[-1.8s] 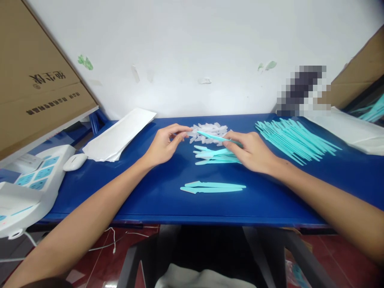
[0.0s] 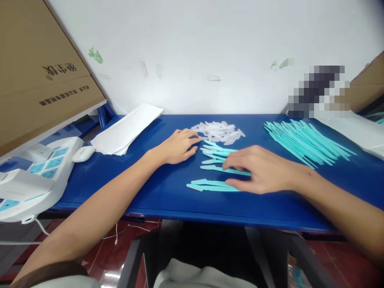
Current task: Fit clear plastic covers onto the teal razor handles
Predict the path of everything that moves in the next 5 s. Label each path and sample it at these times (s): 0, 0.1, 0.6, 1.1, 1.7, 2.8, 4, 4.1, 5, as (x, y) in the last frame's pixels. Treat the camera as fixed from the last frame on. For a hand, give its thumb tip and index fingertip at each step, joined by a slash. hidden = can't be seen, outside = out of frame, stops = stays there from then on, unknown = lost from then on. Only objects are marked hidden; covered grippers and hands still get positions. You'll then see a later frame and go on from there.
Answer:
pair of teal razor handles: (216, 186) (216, 186) (218, 185) (222, 163) (232, 126) (229, 131) (230, 135) (229, 135) (227, 138)
clear plastic razor cover: hidden hidden hidden hidden hidden (194, 141) (195, 133) (197, 132) (206, 139)
left hand: (196, 147)/(202, 142) (195, 147)/(197, 145) (191, 140)/(192, 139) (188, 137)/(193, 133) (192, 145)/(196, 143) (188, 142)/(195, 142) (202, 130)/(195, 130) (202, 130)/(194, 129) (213, 143)/(207, 139)
right hand: (229, 182)/(227, 175) (225, 189)/(226, 182) (232, 186)/(231, 187) (229, 166)/(230, 168) (237, 137)/(234, 142) (235, 133)/(234, 144) (230, 139)/(229, 142) (230, 139)/(229, 142) (227, 143)/(233, 143)

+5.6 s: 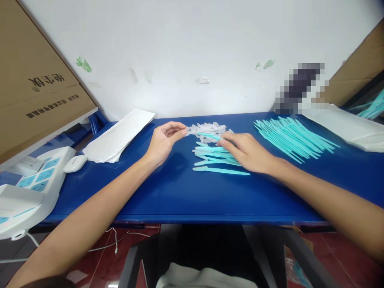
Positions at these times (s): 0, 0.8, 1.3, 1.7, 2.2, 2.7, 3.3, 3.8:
clear plastic razor cover: (191, 131) (194, 133) (198, 140) hidden hidden hidden hidden hidden
bundle of capped teal razors: (219, 159) (219, 159) (219, 159) (218, 158) (216, 158) (216, 165) (204, 157) (222, 129)
left hand: (189, 132)/(184, 128) (194, 134)/(189, 134) (199, 140)/(197, 139) (203, 150)/(207, 140) (207, 172)/(209, 147) (208, 178)/(213, 156) (207, 165)/(211, 139) (266, 112)/(257, 138)
right hand: (219, 141)/(224, 150) (221, 139)/(224, 146) (219, 144)/(221, 150) (218, 149)/(218, 146) (218, 164)/(218, 150) (227, 174)/(232, 168) (210, 159)/(209, 155) (196, 150)/(208, 153)

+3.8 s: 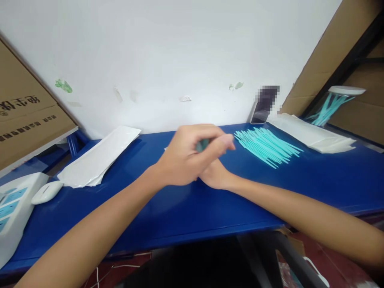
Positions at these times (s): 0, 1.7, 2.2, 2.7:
bundle of capped teal razors: (203, 147) (196, 162) (180, 179) (184, 161)
white padded bag: (101, 155) (55, 98) (60, 190) (145, 196)
left hand: (232, 136)/(231, 155) (85, 121)/(53, 97) (74, 184)/(98, 164) (146, 176)/(160, 155)
right hand: (182, 167)/(194, 169) (186, 175)/(201, 172) (189, 171)/(189, 172) (177, 157)/(180, 153)

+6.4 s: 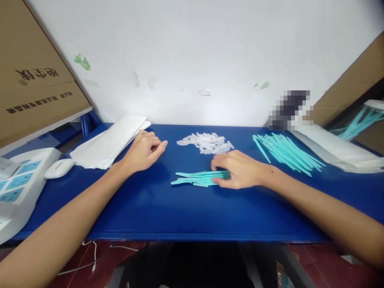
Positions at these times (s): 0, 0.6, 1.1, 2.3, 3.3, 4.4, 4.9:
pair of teal razor handles: hidden hidden hidden (211, 161) (211, 149) (210, 148) (212, 146)
clear plastic razor cover: hidden hidden hidden hidden (181, 152) (188, 136) (191, 137)
left hand: (167, 143)/(157, 157) (179, 156)/(181, 155) (176, 152)/(181, 144) (182, 145)/(182, 142) (177, 154)/(179, 154) (189, 134)/(183, 130) (193, 138)/(185, 134)
right hand: (215, 181)/(219, 176) (213, 172)/(217, 173) (218, 172)/(214, 164) (221, 162)/(219, 163) (223, 153)/(217, 152) stops

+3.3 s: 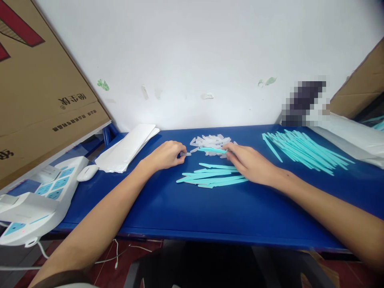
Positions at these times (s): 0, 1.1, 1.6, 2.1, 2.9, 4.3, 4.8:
pair of teal razor handles: (216, 150) (213, 149) (215, 147) (215, 146) (218, 145) (214, 152) (250, 129)
clear plastic razor cover: (187, 154) (191, 139) (194, 140) (194, 140) (194, 138) (199, 149) (237, 124)
left hand: (183, 156)/(186, 157) (191, 137)/(187, 134) (194, 140)/(188, 137) (194, 140)/(188, 138) (193, 139)/(186, 137) (203, 154)/(199, 154) (194, 148)/(189, 154)
right hand: (227, 154)/(222, 152) (225, 153)/(221, 153) (227, 152)/(222, 151) (227, 152)/(222, 150) (229, 150)/(223, 148) (223, 155)/(216, 159) (252, 133)/(251, 136)

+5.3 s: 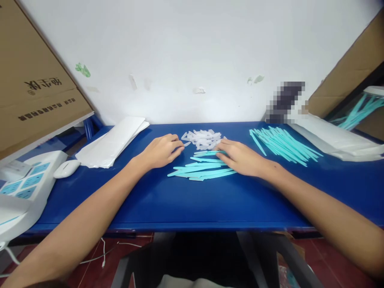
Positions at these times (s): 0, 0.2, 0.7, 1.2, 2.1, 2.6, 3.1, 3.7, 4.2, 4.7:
teal razor handle: hidden hidden hidden hidden (208, 152) (205, 152) (203, 151) (204, 157) stops
teal razor handle: hidden hidden hidden hidden hidden (208, 154) (203, 156) (204, 161) stops
pair of teal razor handles: hidden hidden hidden hidden (213, 159) (214, 162) (211, 165) (215, 167) (222, 152) (224, 140)
left hand: (182, 148)/(182, 149) (184, 150)/(184, 150) (181, 147)/(182, 147) (191, 156)/(197, 152) (194, 160)/(199, 161) (190, 158)/(192, 160) (186, 156)/(188, 157) (189, 160)/(189, 160) (189, 159)/(189, 154) (177, 146)/(188, 143)
right hand: (217, 153)/(216, 155) (216, 155)/(215, 156) (214, 163)/(216, 164) (217, 163)/(217, 164) (216, 160)/(217, 161) (226, 167)/(229, 168) (220, 170)/(224, 169) (222, 172)/(228, 171) (227, 160)/(234, 162) (227, 145)/(226, 147)

